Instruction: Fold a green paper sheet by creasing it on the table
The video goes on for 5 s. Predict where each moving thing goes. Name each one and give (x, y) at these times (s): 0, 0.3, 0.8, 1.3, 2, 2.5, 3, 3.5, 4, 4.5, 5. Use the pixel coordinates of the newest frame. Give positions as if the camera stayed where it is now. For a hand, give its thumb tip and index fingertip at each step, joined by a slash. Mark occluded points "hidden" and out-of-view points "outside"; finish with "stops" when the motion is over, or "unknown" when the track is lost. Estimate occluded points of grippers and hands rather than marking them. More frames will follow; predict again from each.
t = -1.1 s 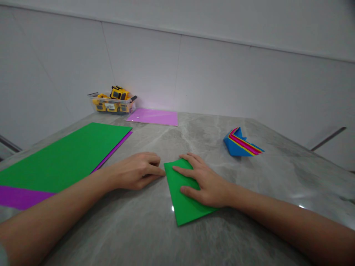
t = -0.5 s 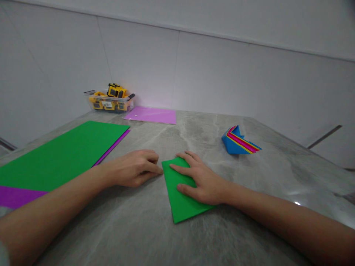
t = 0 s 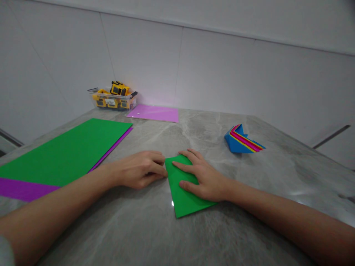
left hand: (164, 175)/(165, 181) (164, 177)/(167, 184) (164, 178)/(168, 184) (163, 179)/(169, 184) (162, 170)/(168, 173) (163, 171)/(168, 175) (162, 172)/(168, 177) (163, 172)/(168, 177) (163, 170)/(169, 175) stops
right hand: (180, 185)/(173, 164) (177, 202)/(173, 163) (177, 202)/(173, 163) (178, 197)/(173, 163) (179, 209)/(168, 170) (178, 205)/(168, 168) stops

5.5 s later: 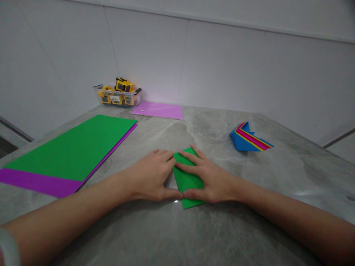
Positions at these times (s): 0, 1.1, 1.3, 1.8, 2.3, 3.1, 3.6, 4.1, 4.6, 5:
folded green paper: (194, 175) (192, 174) (189, 174) (191, 174) (192, 177) (192, 178) (194, 177) (194, 146) (190, 141) (190, 142)
left hand: (184, 198)/(180, 169) (191, 208)/(181, 154) (190, 208)/(182, 153) (189, 186)/(192, 160) (214, 226)/(194, 175) (184, 188)/(189, 158) (181, 189)/(186, 154) (189, 156)/(184, 170) (183, 148)/(178, 162) (184, 149)/(177, 163)
right hand: (183, 201)/(173, 164) (179, 188)/(177, 155) (181, 178)/(180, 151) (181, 176)/(181, 151) (191, 168)/(183, 149) (191, 172)/(192, 153) (193, 172)/(193, 157) (198, 156)/(194, 165) (196, 161)/(206, 185) (198, 164)/(209, 188)

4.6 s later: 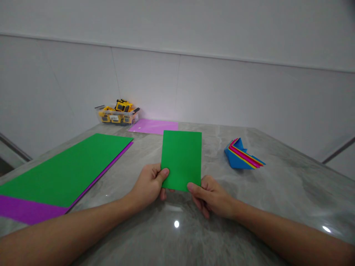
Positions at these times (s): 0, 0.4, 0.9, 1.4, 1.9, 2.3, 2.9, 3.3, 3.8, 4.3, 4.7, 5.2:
folded green paper: (181, 160) (181, 161) (183, 167) (185, 171) (186, 173) (187, 176) (187, 183) (180, 200) (178, 203) (179, 207) (175, 212) (174, 213)
left hand: (174, 169)/(170, 183) (175, 169)/(169, 184) (176, 173)/(169, 187) (179, 179)/(170, 191) (179, 181)/(171, 191) (178, 182)/(170, 194) (178, 186)/(171, 200) (178, 192)/(179, 201) (177, 192)/(178, 202) (178, 196)/(178, 207) (179, 188)/(179, 200) (178, 191)/(178, 202)
right hand: (186, 182)/(199, 209) (188, 186)/(203, 212) (191, 186)/(204, 209) (194, 183)/(209, 204) (195, 180)/(209, 200) (196, 181)/(214, 200) (196, 184)/(208, 201) (195, 194)/(207, 210) (197, 186)/(208, 210) (197, 185)/(208, 205) (194, 189)/(205, 208) (201, 177)/(206, 206)

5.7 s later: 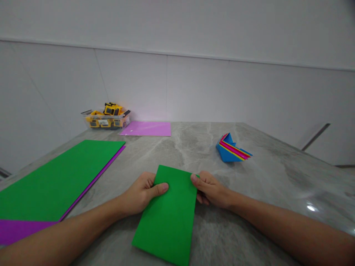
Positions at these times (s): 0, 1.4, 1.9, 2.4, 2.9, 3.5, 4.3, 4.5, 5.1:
folded green paper: (170, 211) (177, 218) (178, 213) (177, 209) (184, 242) (171, 231) (174, 213) (175, 218) (172, 221)
left hand: (172, 187)/(174, 198) (169, 180)/(168, 194) (169, 180)/(167, 190) (168, 178)/(165, 187) (192, 192)/(177, 196) (162, 187)/(143, 198) (163, 193)/(151, 203) (163, 197)/(150, 207) (170, 199)/(158, 211)
right hand: (192, 175)/(200, 203) (188, 178)/(196, 198) (187, 181)/(197, 201) (187, 182)/(198, 203) (173, 205)/(186, 207) (182, 212)/(196, 211) (178, 179)/(190, 187) (180, 181)/(193, 189) (180, 188)/(184, 196)

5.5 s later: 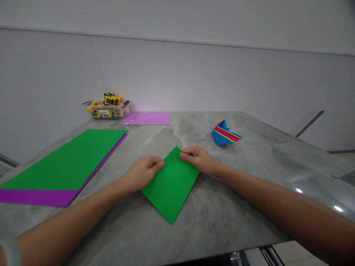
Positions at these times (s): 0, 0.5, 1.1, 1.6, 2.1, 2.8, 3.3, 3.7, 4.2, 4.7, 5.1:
folded green paper: (172, 182) (176, 169) (169, 178) (164, 175) (161, 155) (163, 153) (163, 151) (164, 148) (168, 154) (173, 143) (163, 141)
left hand: (169, 166)/(158, 175) (162, 159)/(153, 170) (161, 161)/(156, 170) (160, 156)/(153, 158) (159, 152)/(163, 149) (169, 166)/(171, 167) (168, 163)/(169, 167) (169, 168)/(168, 174) (170, 174)/(167, 182) (167, 161)/(166, 172) (168, 160)/(167, 173)
right hand: (177, 157)/(185, 165) (184, 150)/(184, 158) (179, 157)/(179, 165) (179, 161)/(187, 172) (176, 163)/(183, 176) (176, 172)/(188, 186) (174, 170)/(189, 185) (174, 168)/(190, 181) (177, 166)/(190, 182) (178, 155)/(183, 172) (176, 162)/(176, 173)

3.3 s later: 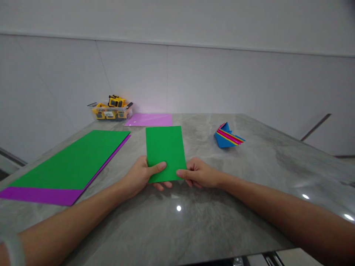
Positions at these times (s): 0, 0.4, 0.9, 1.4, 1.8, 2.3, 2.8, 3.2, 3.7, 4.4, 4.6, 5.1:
folded green paper: (166, 153) (167, 150) (170, 156) (176, 145) (165, 143) (171, 150) (173, 147) (174, 147) (176, 149) stops
left hand: (171, 165)/(172, 168) (171, 170)/(170, 175) (172, 176)/(170, 184) (170, 163)/(168, 173) (171, 162)/(169, 174) (179, 179)/(171, 188) (177, 177)/(166, 192) (179, 176)/(171, 190) (170, 160)/(164, 181) (173, 162)/(167, 182) (175, 165)/(163, 184) (174, 168)/(162, 183)
right hand: (176, 172)/(191, 187) (176, 169)/(192, 184) (179, 168)/(193, 184) (180, 157)/(185, 174) (179, 164)/(178, 174) (176, 170)/(174, 170) (176, 174)/(173, 171) (177, 175)/(173, 172) (174, 183)/(171, 184) (182, 183)/(173, 185) stops

